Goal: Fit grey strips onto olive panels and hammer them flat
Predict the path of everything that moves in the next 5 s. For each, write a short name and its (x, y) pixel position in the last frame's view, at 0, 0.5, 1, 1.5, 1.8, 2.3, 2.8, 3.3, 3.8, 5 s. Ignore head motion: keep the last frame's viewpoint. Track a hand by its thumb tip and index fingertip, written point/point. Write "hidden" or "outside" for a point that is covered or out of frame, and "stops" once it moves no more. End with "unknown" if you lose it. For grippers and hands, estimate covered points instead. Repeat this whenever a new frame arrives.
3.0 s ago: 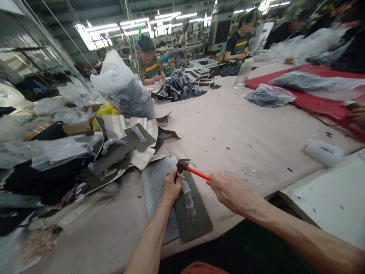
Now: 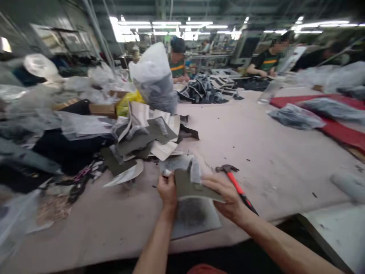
claw hammer with red and black handle: (237, 186) (237, 186) (237, 186) (237, 186) (242, 188) (245, 158) (226, 175) (226, 172) (234, 179) (242, 190)
small white punch tool: (167, 174) (188, 166) (190, 167) (192, 167) (195, 170) (195, 169) (196, 172) (194, 170) (195, 168) (193, 167)
olive panel with grey strip: (195, 186) (199, 201) (201, 203) (202, 203) (201, 204) (201, 204) (201, 204) (201, 204) (201, 204) (209, 209)
left hand: (174, 171)/(172, 172) (195, 169)/(190, 165) (195, 168)/(191, 166) (196, 170)/(195, 168) (198, 174)/(199, 171) (197, 174)/(199, 172) (196, 174)/(198, 173) (196, 175)/(198, 171) (198, 175)/(198, 163) (199, 169)/(196, 166)
right hand: (209, 194)/(202, 186) (210, 213)/(204, 209) (211, 212)/(206, 208) (216, 214)/(205, 206) (241, 195)/(240, 189) (241, 169)/(238, 177) (232, 175)/(234, 183) (231, 176)/(233, 182) (236, 186)/(234, 181) (204, 183)/(203, 179)

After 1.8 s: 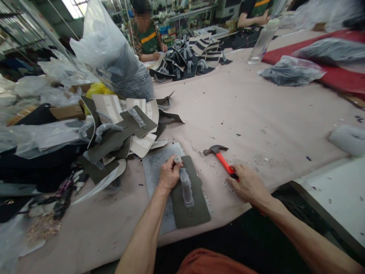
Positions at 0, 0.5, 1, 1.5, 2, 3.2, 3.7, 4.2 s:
claw hammer with red and black handle: (229, 170) (220, 143) (200, 168) (204, 161) (220, 162) (229, 172) (229, 172) (228, 167)
olive panel with grey strip: (189, 193) (189, 193) (189, 193) (189, 193) (189, 193) (195, 200) (193, 194) (194, 193)
left hand: (181, 165)/(182, 161) (180, 165)/(182, 162) (180, 165)/(182, 163) (179, 166)/(181, 161) (181, 166)/(179, 153) (179, 160)/(177, 157) (180, 160)/(179, 158) (182, 160)/(181, 158)
right hand: (230, 177)/(229, 170) (218, 156)/(217, 164) (208, 165)/(214, 172) (210, 164)/(214, 170) (223, 169)/(221, 163) (185, 175)/(185, 169) (184, 175)/(186, 169) (226, 173)/(227, 166)

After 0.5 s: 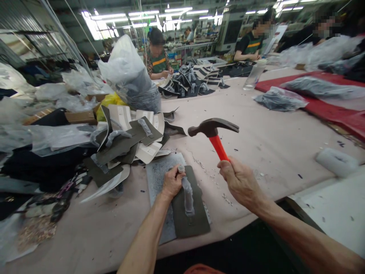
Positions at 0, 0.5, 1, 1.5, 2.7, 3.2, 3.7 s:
claw hammer with red and black handle: (221, 154) (204, 174) (206, 170) (220, 173) (228, 183) (228, 183) (227, 179)
olive panel with grey strip: (189, 203) (189, 203) (189, 203) (189, 203) (196, 208) (194, 203) (196, 201)
left hand: (183, 174)/(185, 171) (183, 174)/(185, 173) (182, 174)/(184, 170) (184, 175)/(183, 163) (183, 169)/(181, 166) (184, 169)/(182, 167) (185, 169)/(184, 167)
right hand: (219, 165)/(218, 173) (210, 173)/(215, 180) (212, 173)/(216, 179) (223, 180)/(221, 175) (188, 183)/(188, 178) (187, 183)/(188, 179) (225, 185)/(226, 178)

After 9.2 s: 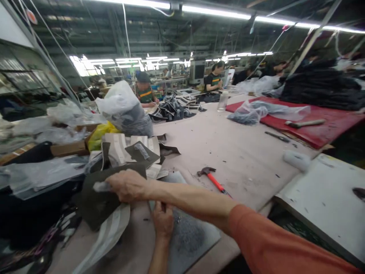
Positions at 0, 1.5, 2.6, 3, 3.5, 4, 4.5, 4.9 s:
claw hammer with red and black handle: (216, 182) (216, 182) (220, 171) (221, 167) (225, 171) (224, 168) (213, 193) (221, 186)
small white punch tool: hidden (181, 187) (185, 189) (185, 190) (185, 190) (186, 189) (186, 192) (187, 189)
olive panel with grey strip: (104, 192) (198, 222) (202, 225) stops
right hand: (114, 193)/(112, 187) (197, 221)/(194, 215) (222, 180)/(224, 187) (226, 178)/(230, 183) (231, 179)/(236, 186) (226, 185)/(228, 190) (222, 197)/(226, 202) (225, 192)/(225, 194)

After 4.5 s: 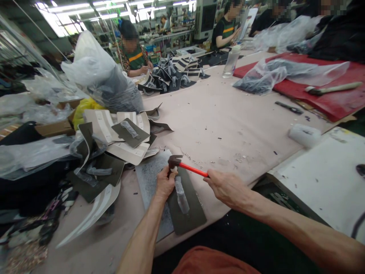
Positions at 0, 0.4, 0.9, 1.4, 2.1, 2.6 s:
claw hammer with red and black handle: (198, 172) (210, 163) (215, 170) stops
small white punch tool: (173, 170) (173, 167) hidden hidden (160, 167) (163, 169)
olive panel with grey strip: (185, 201) (185, 201) (181, 192) (177, 183) (184, 196) (185, 202)
right hand: (205, 177)/(210, 181) (212, 170)/(213, 172) unknown

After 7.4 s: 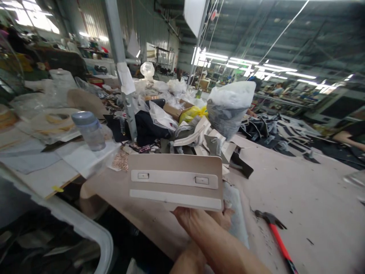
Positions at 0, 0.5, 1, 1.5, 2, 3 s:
claw hammer with red and black handle: (278, 239) (278, 239) (278, 239) (278, 239) (278, 239) (289, 253)
small white punch tool: hidden (228, 206) (225, 200) (223, 195) (242, 195) (246, 199)
olive panel with grey strip: hidden (177, 177) (200, 163) (255, 243) (245, 239) (245, 239)

